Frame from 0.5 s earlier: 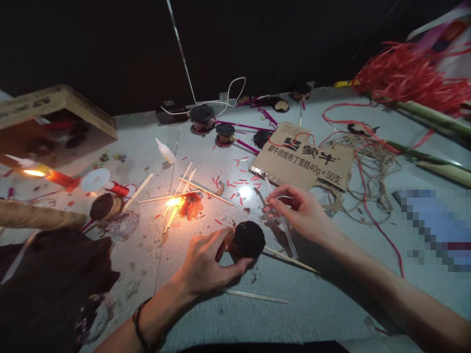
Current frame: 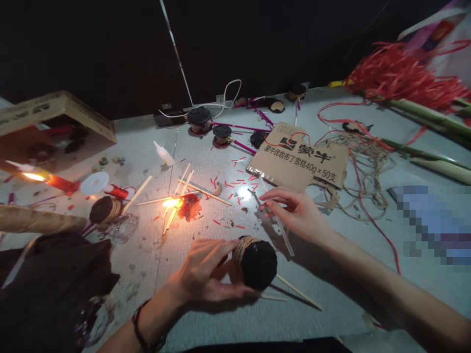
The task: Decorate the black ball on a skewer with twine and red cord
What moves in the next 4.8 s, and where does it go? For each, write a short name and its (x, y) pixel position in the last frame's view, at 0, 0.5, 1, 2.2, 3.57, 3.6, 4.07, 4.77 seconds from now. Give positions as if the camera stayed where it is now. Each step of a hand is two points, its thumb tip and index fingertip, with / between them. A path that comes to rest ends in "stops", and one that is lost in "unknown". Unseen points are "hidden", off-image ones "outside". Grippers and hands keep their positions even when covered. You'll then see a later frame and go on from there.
black twine-wrapped ball on a skewer: (255, 263) (252, 253) (241, 226) (230, 235) (228, 232) stops
translucent hot glue stick: (274, 220) (268, 220) (267, 236) (281, 199) (287, 199) (287, 199) (291, 204) (301, 192)
left hand: (257, 296)/(245, 246) (245, 278)/(238, 231) (236, 242)/(227, 221) (216, 233)/(228, 232) (214, 229)/(224, 237) (214, 229)/(224, 237) (215, 229)/(225, 237) (214, 231)/(223, 227)
right hand: (264, 202)/(259, 203) (262, 223)/(254, 214) (251, 225)/(252, 211) (269, 199)/(263, 196) (267, 197)/(275, 208) (267, 196)/(279, 209) (272, 187)/(287, 209) (283, 179)/(299, 195)

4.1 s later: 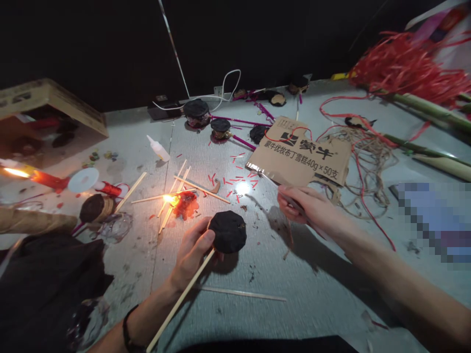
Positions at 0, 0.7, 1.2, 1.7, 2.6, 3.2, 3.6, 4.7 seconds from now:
black twine-wrapped ball on a skewer: (227, 232) (224, 231) (231, 235) (227, 232) (231, 233) (232, 237) stops
translucent hot glue stick: (293, 203) (303, 190) (294, 212) (283, 201) (293, 214) (287, 203) stops
left hand: (213, 229)/(224, 236) (212, 231)/(221, 226) (221, 236)/(228, 226) (224, 240)/(224, 225) (226, 240)/(228, 226) (229, 245)/(226, 229) (220, 252)/(225, 227) (229, 253)/(226, 231)
right hand: (273, 185)/(289, 207) (285, 177)/(301, 193) (274, 188)/(285, 218) (273, 186)/(272, 209) (270, 193)/(278, 226) (272, 185)/(266, 212) (275, 183)/(274, 216) (272, 187)/(269, 214)

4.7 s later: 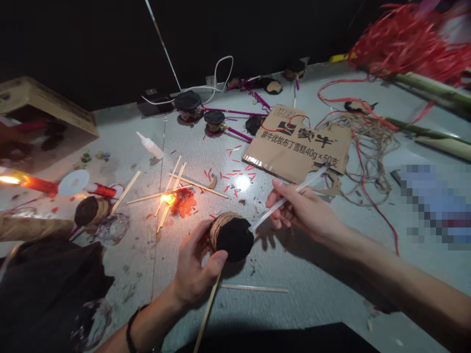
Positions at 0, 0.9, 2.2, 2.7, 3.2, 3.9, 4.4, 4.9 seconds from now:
black twine-wrapped ball on a skewer: (232, 236) (230, 237) (238, 243) (192, 239) (221, 225) (234, 236) (229, 227) (216, 214)
translucent hot glue stick: (288, 198) (292, 187) (300, 220) (291, 212) (292, 193) (291, 213) (291, 213) (286, 206)
left hand: (227, 250)/(224, 227) (224, 246)/(223, 227) (241, 263)/(232, 230) (161, 229)/(211, 228) (197, 225)/(225, 239) (226, 253)/(225, 225) (214, 250)/(225, 232) (199, 221)/(219, 235)
right hand: (269, 180)/(267, 207) (275, 169)/(271, 196) (266, 199)/(293, 219) (259, 197)/(289, 214) (271, 177)/(289, 205) (260, 196)/(280, 214) stops

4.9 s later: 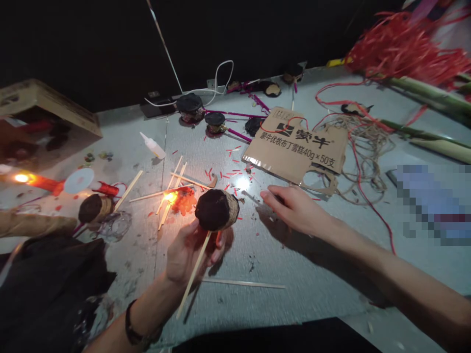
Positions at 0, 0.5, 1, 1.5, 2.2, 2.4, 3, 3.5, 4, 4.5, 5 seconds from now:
black twine-wrapped ball on a skewer: (216, 211) (210, 217) (218, 210) (219, 201) (239, 206) (242, 204) (255, 214) (252, 196) (246, 201) stops
translucent hot glue stick: (283, 204) (274, 201) (274, 199) (275, 197) (283, 187) (285, 183) (287, 182) (294, 180) (280, 176) (265, 195) (263, 197)
left hand: (199, 217)/(219, 231) (184, 223)/(208, 240) (209, 220)/(217, 229) (215, 218)/(220, 219) (233, 232)/(224, 233) (235, 242)/(233, 231) (244, 250)/(237, 241) (239, 270)/(244, 220) (227, 243)/(223, 239) (223, 239)/(222, 241) (219, 240)/(222, 229)
right hand: (260, 194)/(277, 209) (260, 195)/(269, 203) (261, 195)/(270, 202) (261, 193)/(270, 203) (268, 185)/(276, 193) (270, 180)/(281, 189) (273, 178)/(282, 187) (276, 171)/(277, 180) (267, 171)/(260, 178) (250, 195)/(243, 197) (257, 196)/(249, 194)

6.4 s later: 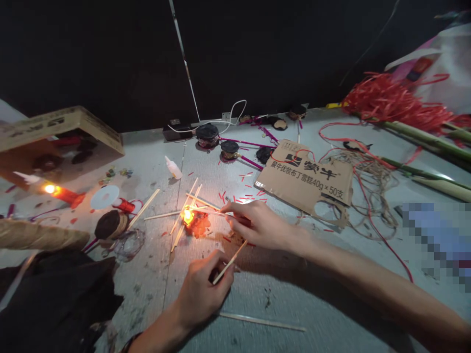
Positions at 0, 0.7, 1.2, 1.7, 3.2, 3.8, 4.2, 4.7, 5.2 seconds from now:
black twine-wrapped ball on a skewer: (248, 222) (246, 222) (246, 222) (246, 222) (251, 220) (259, 222) stops
translucent hot glue stick: (230, 215) (229, 215) (229, 216) (230, 215) (229, 215) (252, 212) (292, 236) (294, 238) (292, 243)
left hand: (232, 267)/(232, 274) (232, 266)/(232, 276) (229, 266)/(229, 279) (221, 269)/(224, 276) (224, 267)/(219, 286) (223, 262)/(222, 271) (220, 258)/(224, 260) stops
right hand: (230, 221)/(219, 217) (231, 221)/(221, 215) (231, 221)/(221, 215) (233, 223)/(222, 217) (232, 223)/(221, 216) (253, 218)/(244, 218) (297, 242)/(282, 238) (300, 244)/(287, 240) (296, 247)/(283, 244)

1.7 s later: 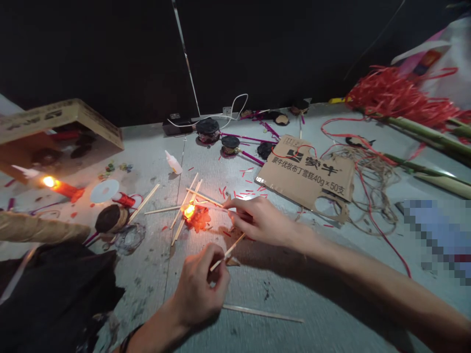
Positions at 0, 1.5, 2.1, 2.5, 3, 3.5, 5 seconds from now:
black twine-wrapped ball on a skewer: (247, 217) (251, 215) (259, 217) (263, 215) (263, 215) (263, 216) (269, 219)
translucent hot glue stick: (230, 210) (229, 210) (252, 207) (292, 231) (294, 233) (292, 237) (300, 237)
left hand: (221, 263)/(224, 269) (223, 261)/(219, 279) (223, 256)/(221, 265) (220, 252)/(224, 254) (219, 250)/(222, 250) (219, 252)/(222, 253) (222, 260)/(232, 259)
right hand: (233, 218)/(222, 212) (232, 217)/(221, 211) (253, 213)/(244, 213) (296, 237)/(282, 233) (300, 238)/(287, 235) (296, 241)/(282, 239) (311, 247)/(294, 239)

